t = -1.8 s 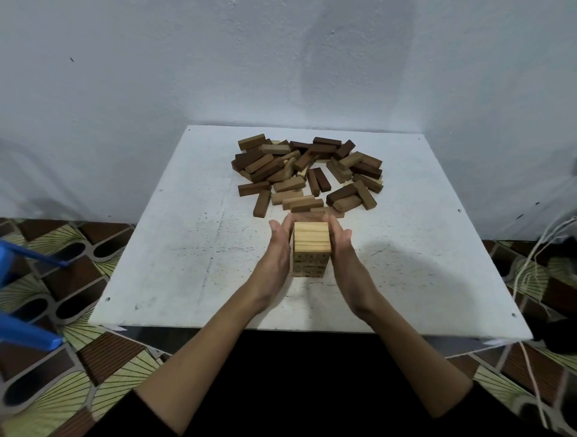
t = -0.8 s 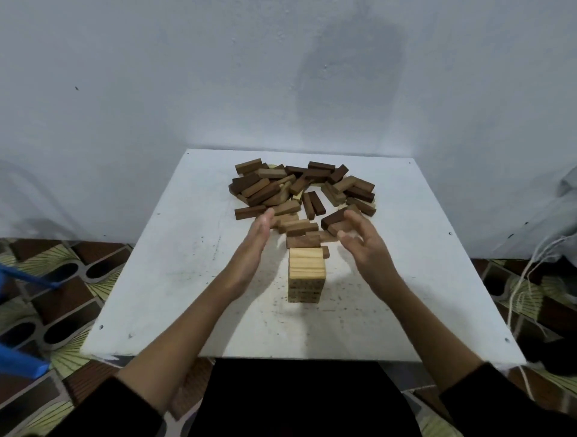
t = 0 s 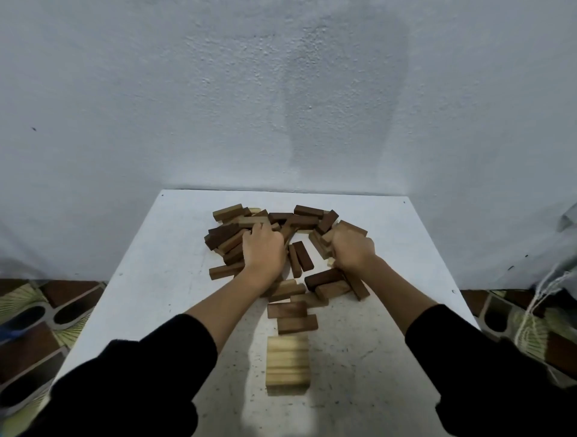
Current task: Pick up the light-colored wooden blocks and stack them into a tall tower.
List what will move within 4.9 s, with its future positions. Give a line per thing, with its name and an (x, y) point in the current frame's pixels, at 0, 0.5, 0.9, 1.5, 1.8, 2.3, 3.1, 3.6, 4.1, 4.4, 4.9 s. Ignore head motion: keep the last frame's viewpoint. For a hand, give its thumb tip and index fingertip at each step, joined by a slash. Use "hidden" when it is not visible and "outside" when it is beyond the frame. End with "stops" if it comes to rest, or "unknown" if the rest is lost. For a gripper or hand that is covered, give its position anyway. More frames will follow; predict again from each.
light wooden block: (286, 244) (290, 239) (281, 236) (270, 247) (241, 249) (177, 334) (183, 338) (191, 342) (181, 353) (182, 356) (180, 358)
light wooden block: hidden hidden (357, 255) (334, 241) (258, 246) (196, 322) (200, 338) (202, 346) (191, 354) stops
light wooden block: hidden (365, 228) (373, 249) (351, 237) (272, 254) (208, 327) (211, 329) (212, 330) (203, 345) (203, 352) (202, 357)
left hand: (281, 241)/(272, 238) (284, 242)/(275, 243) (275, 248)/(272, 253) (262, 260)/(274, 241) (236, 266)/(247, 252) (166, 347)/(170, 339) (172, 343)/(169, 338) (184, 350)/(183, 321) (189, 376)/(183, 315) (186, 376)/(184, 321) (187, 377)/(184, 320)
right hand: (334, 259)/(337, 249) (364, 229)/(368, 229) (366, 262)/(376, 256) (336, 257)/(350, 249) (246, 264)/(248, 269) (199, 336)/(197, 344) (192, 334)/(216, 324) (210, 327)/(222, 319) (195, 370)/(208, 311) (195, 368)/(203, 317) (194, 375)/(196, 316)

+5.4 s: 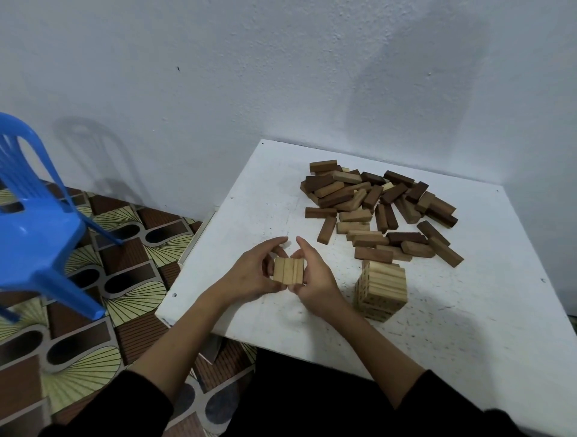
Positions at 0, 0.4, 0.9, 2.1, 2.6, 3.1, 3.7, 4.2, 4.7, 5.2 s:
light wooden block: (279, 269) (295, 236) (380, 262) (378, 275) (379, 276) (378, 276) (379, 276) (380, 276) (377, 275) (375, 276)
light wooden block: (288, 270) (307, 237) (392, 264) (391, 276) (393, 279) (392, 279) (392, 279) (394, 279) (391, 278) (388, 278)
light wooden block: (298, 271) (319, 238) (405, 266) (405, 281) (407, 282) (405, 281) (405, 282) (406, 282) (405, 281) (401, 281)
left hand: (287, 285)/(289, 239) (302, 255)/(301, 194) (391, 279)/(392, 211) (383, 297)/(399, 235) (388, 300)/(399, 232) (392, 300)/(389, 228) (401, 331)/(371, 247) (401, 333)/(367, 247) (399, 334)/(369, 249) (382, 299)/(379, 232)
right hand: (290, 283)/(294, 237) (309, 253)/(315, 191) (385, 283)/(400, 220) (388, 304)/(400, 238) (383, 301)/(402, 232) (381, 302)/(401, 234) (380, 314)/(418, 257) (380, 322)/(412, 256) (378, 322)/(406, 259) (386, 302)/(405, 242)

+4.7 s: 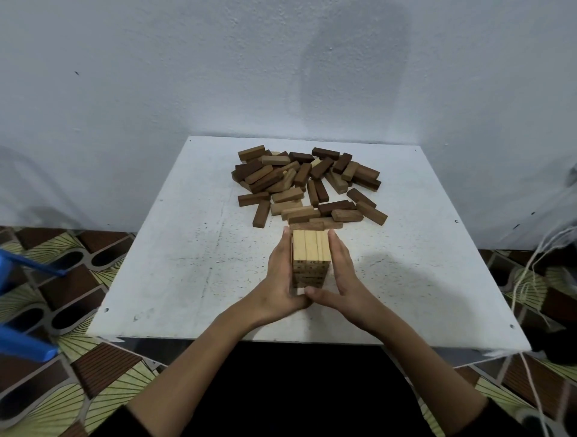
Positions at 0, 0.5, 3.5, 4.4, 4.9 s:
left hand: (325, 294)/(291, 222) (309, 267)/(296, 204) (262, 199)/(269, 196) (290, 165)/(281, 161) (279, 172)/(279, 165)
right hand: (299, 287)/(324, 224) (313, 269)/(322, 209) (347, 204)/(348, 188) (316, 162)/(312, 159) (306, 138)/(305, 132)

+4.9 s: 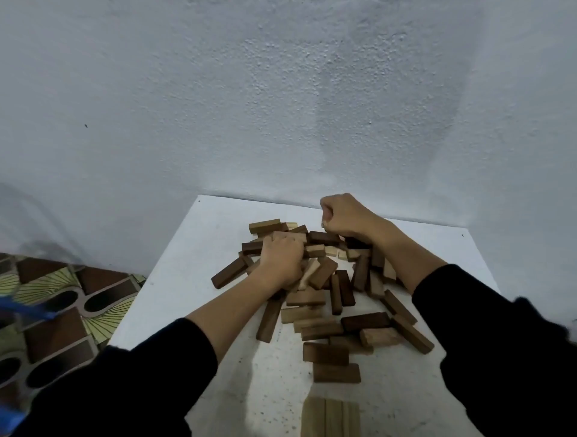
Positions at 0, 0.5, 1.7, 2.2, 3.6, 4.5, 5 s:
light wooden block: hidden hidden (208, 308) (186, 373) (196, 364) stops
light wooden block: hidden (290, 244) (222, 317) (203, 392) (199, 375) stops
light wooden block: (292, 225) (286, 224) (242, 298) (226, 376) (199, 385) stops
left hand: (296, 258)/(296, 247) (289, 237)/(286, 236) (217, 310)/(215, 316) (195, 376)/(193, 354) (206, 394)/(189, 333) (208, 391)/(191, 331) (208, 396)/(187, 331)
right hand: (332, 222)/(332, 220) (287, 226)/(288, 222) (246, 300)/(239, 311) (224, 365)/(229, 359) (214, 396)/(226, 345) (210, 399)/(225, 346) (209, 399)/(223, 346)

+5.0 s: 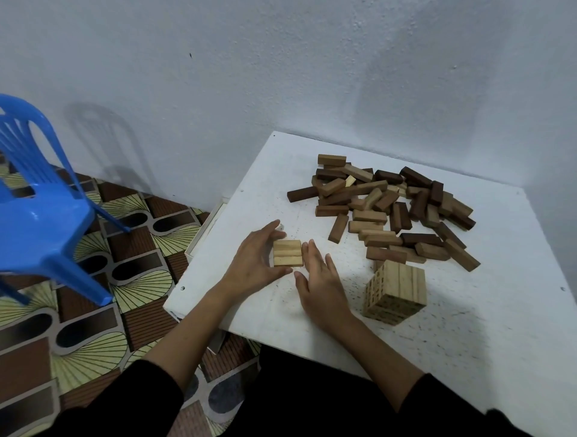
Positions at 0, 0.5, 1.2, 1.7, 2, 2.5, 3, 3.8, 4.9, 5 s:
light wooden block: (287, 244) (281, 238) (402, 229) (414, 265) (416, 267) (414, 268) stops
light wooden block: (288, 252) (283, 246) (402, 240) (413, 276) (414, 277) (412, 278) stops
light wooden block: (288, 260) (285, 254) (401, 253) (412, 287) (413, 289) (411, 290) (410, 291) stops
left hand: (294, 267)/(280, 220) (292, 259)/(276, 213) (399, 263)/(401, 189) (409, 293)/(415, 226) (412, 301)/(411, 226) (403, 300)/(408, 228) (401, 298)/(404, 229) (416, 327)/(381, 245) (413, 323)/(376, 243) (417, 316)/(379, 234)
right hand: (297, 267)/(308, 234) (304, 265)/(314, 226) (407, 264)/(416, 212) (412, 296)/(430, 245) (410, 300)/(430, 250) (404, 304)/(426, 243) (399, 300)/(419, 241) (395, 309)/(428, 254) (391, 310)/(414, 263) (406, 307)/(431, 250)

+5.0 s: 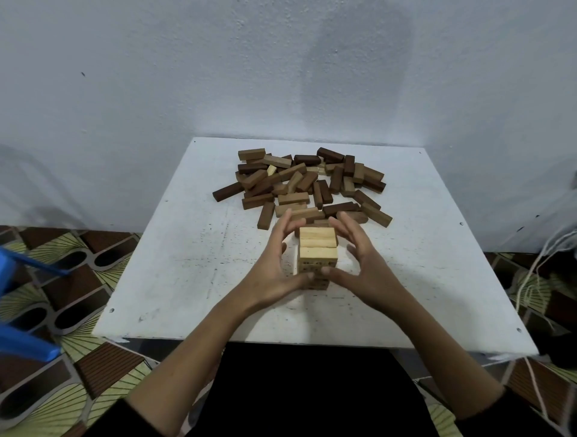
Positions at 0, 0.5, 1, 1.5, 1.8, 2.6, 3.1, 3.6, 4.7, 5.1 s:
left hand: (327, 273)/(290, 210) (315, 266)/(297, 201) (318, 263)/(297, 198) (320, 263)/(297, 197) (320, 260)/(295, 213) (317, 260)/(298, 216) (319, 260)/(298, 218) (315, 266)/(297, 218) (320, 268)/(296, 215) (270, 215)/(281, 192)
right hand: (316, 267)/(334, 214) (317, 267)/(329, 208) (320, 265)/(333, 206) (318, 263)/(331, 204) (312, 259)/(332, 212) (321, 257)/(330, 215) (321, 258)/(330, 216) (321, 267)/(332, 217) (322, 269)/(331, 218) (353, 204)/(341, 194)

